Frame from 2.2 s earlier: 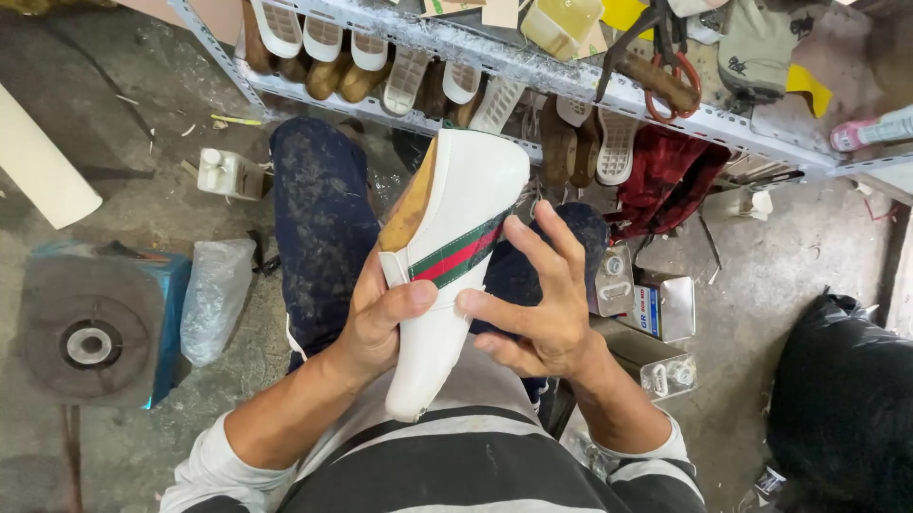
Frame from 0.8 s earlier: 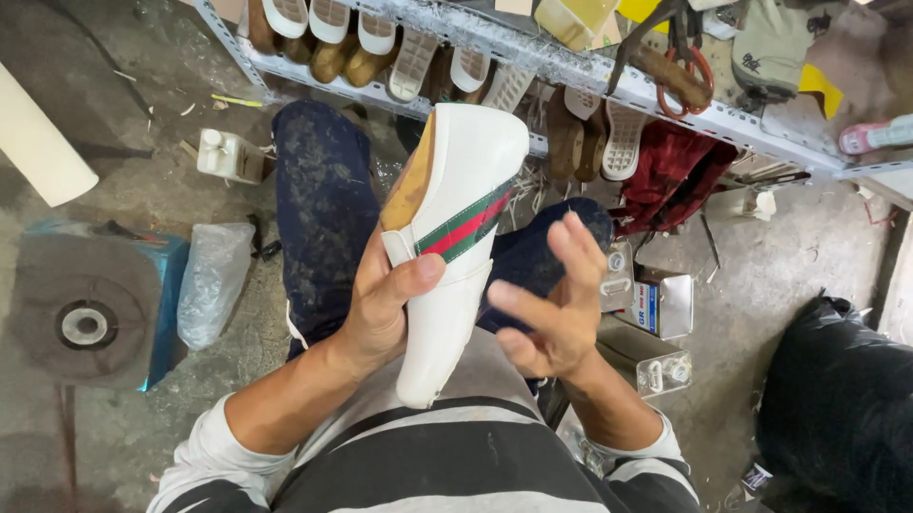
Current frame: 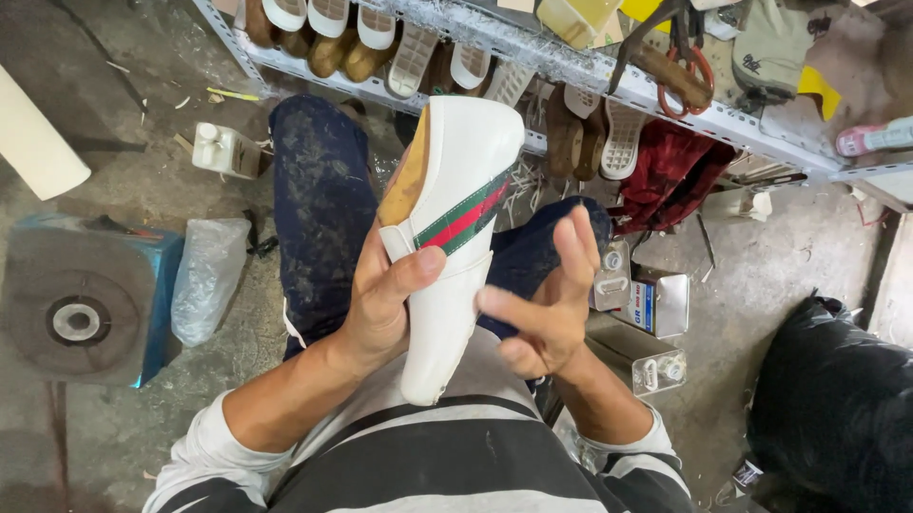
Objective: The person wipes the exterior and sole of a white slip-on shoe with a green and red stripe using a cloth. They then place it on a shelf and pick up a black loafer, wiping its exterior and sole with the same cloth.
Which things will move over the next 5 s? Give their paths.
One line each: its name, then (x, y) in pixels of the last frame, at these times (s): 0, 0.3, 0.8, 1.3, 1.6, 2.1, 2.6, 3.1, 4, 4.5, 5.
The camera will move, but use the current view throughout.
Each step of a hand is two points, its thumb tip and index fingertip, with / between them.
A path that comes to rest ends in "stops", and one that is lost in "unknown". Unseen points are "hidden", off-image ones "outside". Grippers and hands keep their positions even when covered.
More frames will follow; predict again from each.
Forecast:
white slip-on shoe with green and red stripe: (449, 242) (451, 241) (448, 238) (443, 236) (438, 233) (430, 229) (413, 192) (405, 162) (457, 244) (460, 268) (459, 268)
left hand: (444, 250)/(431, 146) (444, 243)/(427, 141) (436, 236)/(412, 141) (439, 229)/(405, 138) (433, 217)/(397, 138) (429, 207)/(389, 142) (408, 159)/(413, 129) (400, 122)/(396, 101) (470, 195)/(404, 168) (456, 210)/(435, 217) (455, 211)/(430, 225)
right hand: (508, 354)/(483, 302) (494, 336)/(478, 272) (494, 330)/(472, 266) (482, 370)/(464, 328) (471, 377)/(461, 353) (468, 377)/(448, 340) (573, 62)/(604, 7) (586, 42)/(595, 51) (503, 359)/(496, 304) (487, 341)/(485, 312) (483, 326)/(469, 323)

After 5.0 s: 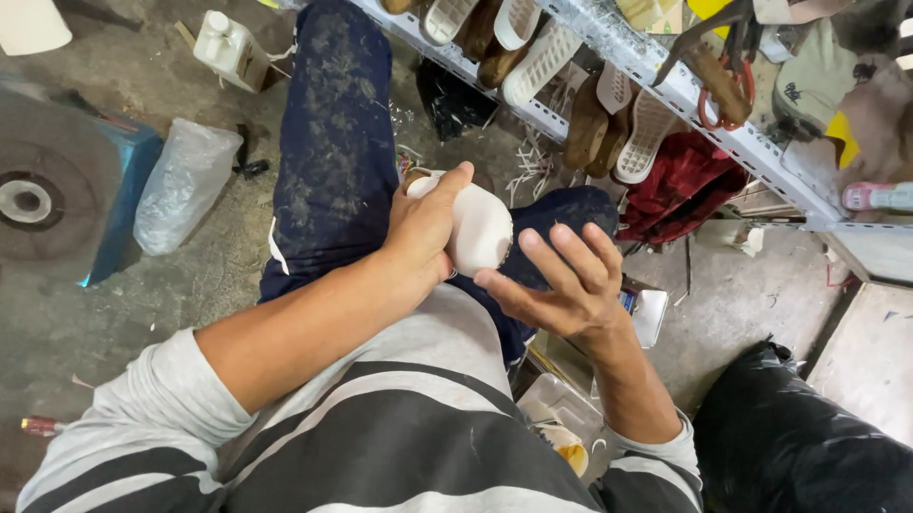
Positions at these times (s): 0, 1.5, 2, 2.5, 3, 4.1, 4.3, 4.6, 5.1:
white slip-on shoe with green and red stripe: (471, 224) (470, 206) (476, 187) (476, 180) (476, 181) (468, 194) (458, 209) (458, 220) (446, 193)
left hand: (484, 160)/(448, 174) (493, 145)/(422, 131) (506, 156)/(431, 85) (487, 169)/(432, 78) (482, 175)/(427, 82) (476, 151)/(459, 112) (472, 143)/(444, 147) (469, 155)/(441, 175) (448, 135)/(457, 162)
right hand: (491, 283)/(480, 275) (503, 319)/(508, 280) (489, 371)/(481, 327) (519, 330)/(505, 267) (508, 359)/(484, 299) (513, 263)/(503, 202) (491, 271)/(490, 210) (475, 281)/(472, 238) (600, 145)/(635, 107)

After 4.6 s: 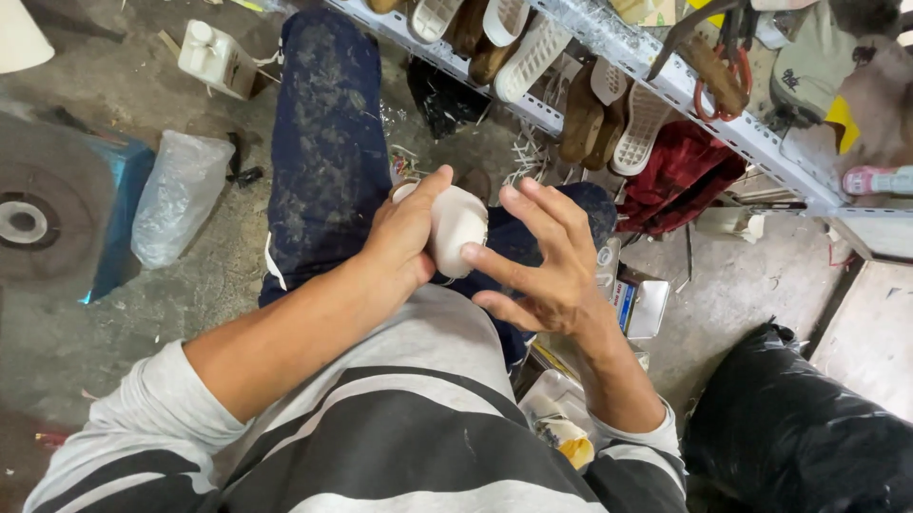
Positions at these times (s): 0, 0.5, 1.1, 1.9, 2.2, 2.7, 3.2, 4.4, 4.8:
white slip-on shoe with green and red stripe: (454, 228) (440, 204) (430, 143) (436, 164) (428, 141) (427, 115) (432, 87) (459, 101) (466, 119)
left hand: (461, 164)/(435, 182) (439, 145)/(450, 171) (406, 89)/(467, 119) (418, 112)/(481, 144) (394, 83)/(471, 113) (392, 76)/(458, 93) (388, 41)/(457, 55) (421, 62)/(473, 67) (428, 82)/(475, 80)
right hand: (472, 296)/(467, 254) (594, 153)/(628, 115) outside (526, 138)/(527, 58) (449, 275)/(430, 221) (448, 255)/(429, 205) (577, 114)/(517, 90) (446, 272)/(438, 225) (459, 299)/(436, 234)

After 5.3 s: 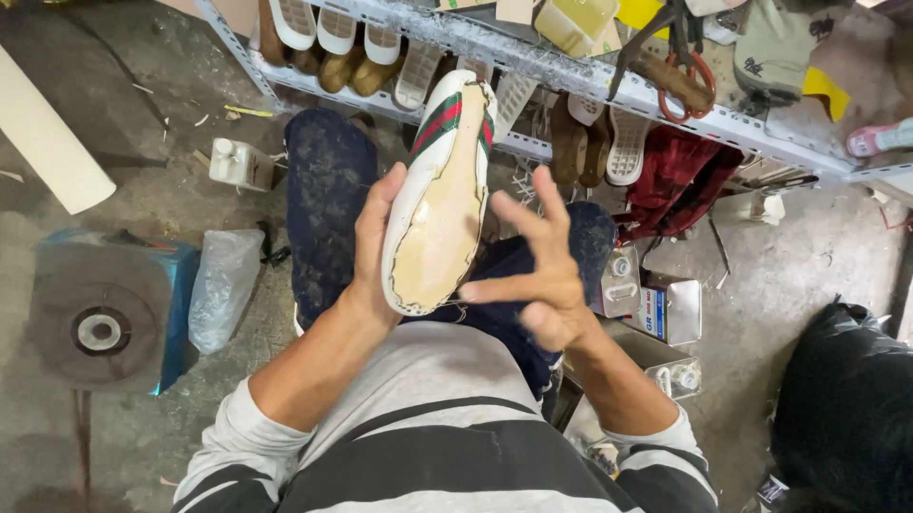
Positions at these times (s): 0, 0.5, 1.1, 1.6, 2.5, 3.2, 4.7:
white slip-on shoe with green and red stripe: (439, 195) (447, 251) (410, 230) (411, 205) (409, 235) (394, 175) (549, 88)
left hand: (407, 170)/(454, 170) (409, 233)/(467, 228) (375, 203)/(440, 208) (374, 186)/(422, 173) (370, 202)/(446, 206) (350, 146)/(425, 127) (463, 124)/(513, 116)
right hand: (534, 315)/(463, 293) (512, 245)/(485, 183) (564, 79)/(583, 22) (601, 69)/(600, 71) (509, 249)/(482, 190) (432, 300)/(415, 241) (557, 168)/(603, 132)

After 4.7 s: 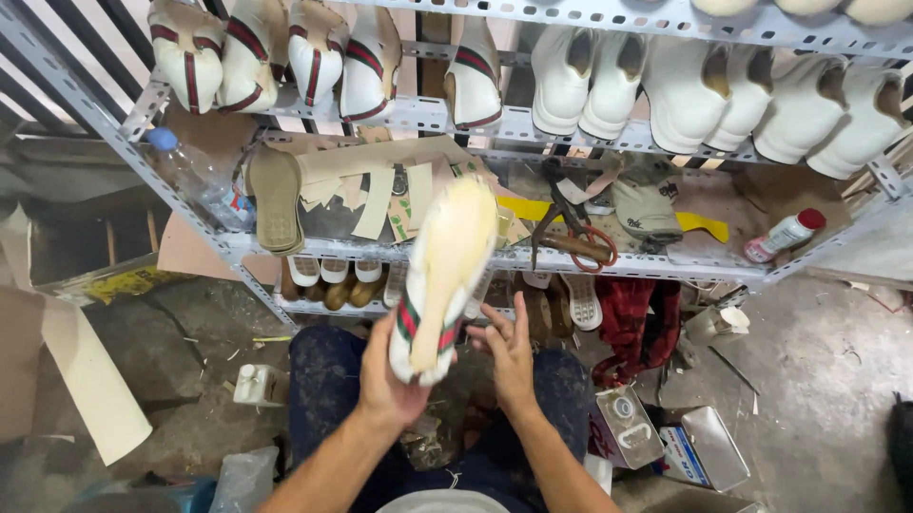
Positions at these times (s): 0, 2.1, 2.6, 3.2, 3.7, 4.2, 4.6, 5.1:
white slip-on shoe with green and red stripe: (445, 278) (412, 57) (412, 57) hidden hidden hidden hidden hidden
black leather loafer: hidden hidden (337, 403) (358, 401) (409, 453) (406, 458) stops
left hand: (397, 312)/(432, 299) outside (291, 407)/(330, 386) (330, 386)/(354, 341) (404, 492)/(417, 390) (400, 495)/(414, 393) (398, 490)/(414, 393) (394, 485)/(413, 391)
right hand: (489, 327)/(520, 294) (486, 366)/(496, 330) (496, 247)/(499, 223) (515, 255)/(513, 246) (461, 436)/(470, 369) (451, 457)/(447, 399) (473, 433)/(454, 389) (463, 440)/(449, 391)

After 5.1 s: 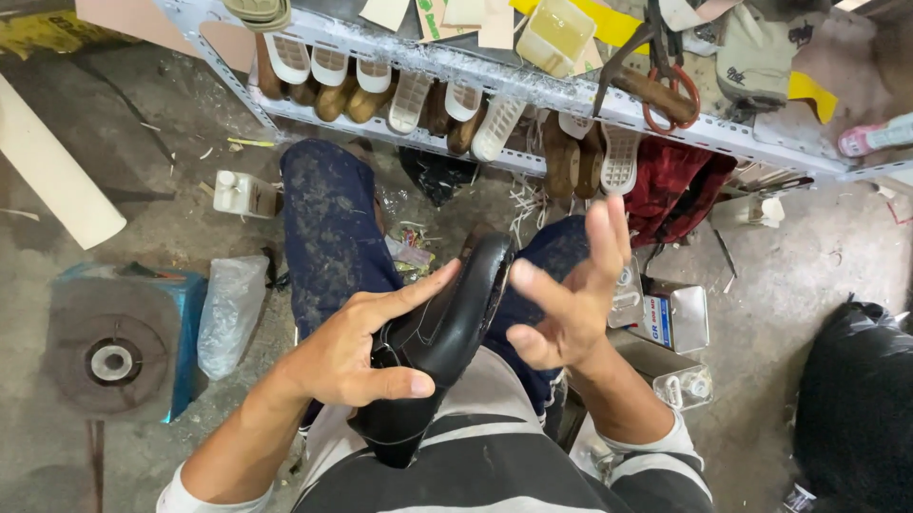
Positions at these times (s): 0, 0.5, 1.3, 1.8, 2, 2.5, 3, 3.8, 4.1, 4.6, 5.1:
black leather loafer: (435, 349) (431, 350) (415, 362) (413, 362) (415, 362) (412, 364) stops
left hand: (431, 383)/(453, 267) (429, 380)/(452, 265) (420, 341)/(446, 238) (423, 338)/(444, 240) (426, 338)/(444, 242) (425, 334)/(443, 243) (415, 325)/(433, 246) (414, 326)/(434, 249) (415, 326)/(433, 250) (415, 322)/(432, 248) (415, 331)/(434, 243)
right hand: (514, 339)/(505, 279) (500, 349)/(495, 293) (490, 352)/(476, 310) (499, 329)/(482, 262) (501, 356)/(477, 300) (487, 366)/(464, 314) (476, 368)/(457, 321) (480, 363)/(455, 308) (481, 370)/(458, 320) (477, 371)/(453, 321) (497, 359)/(468, 308)

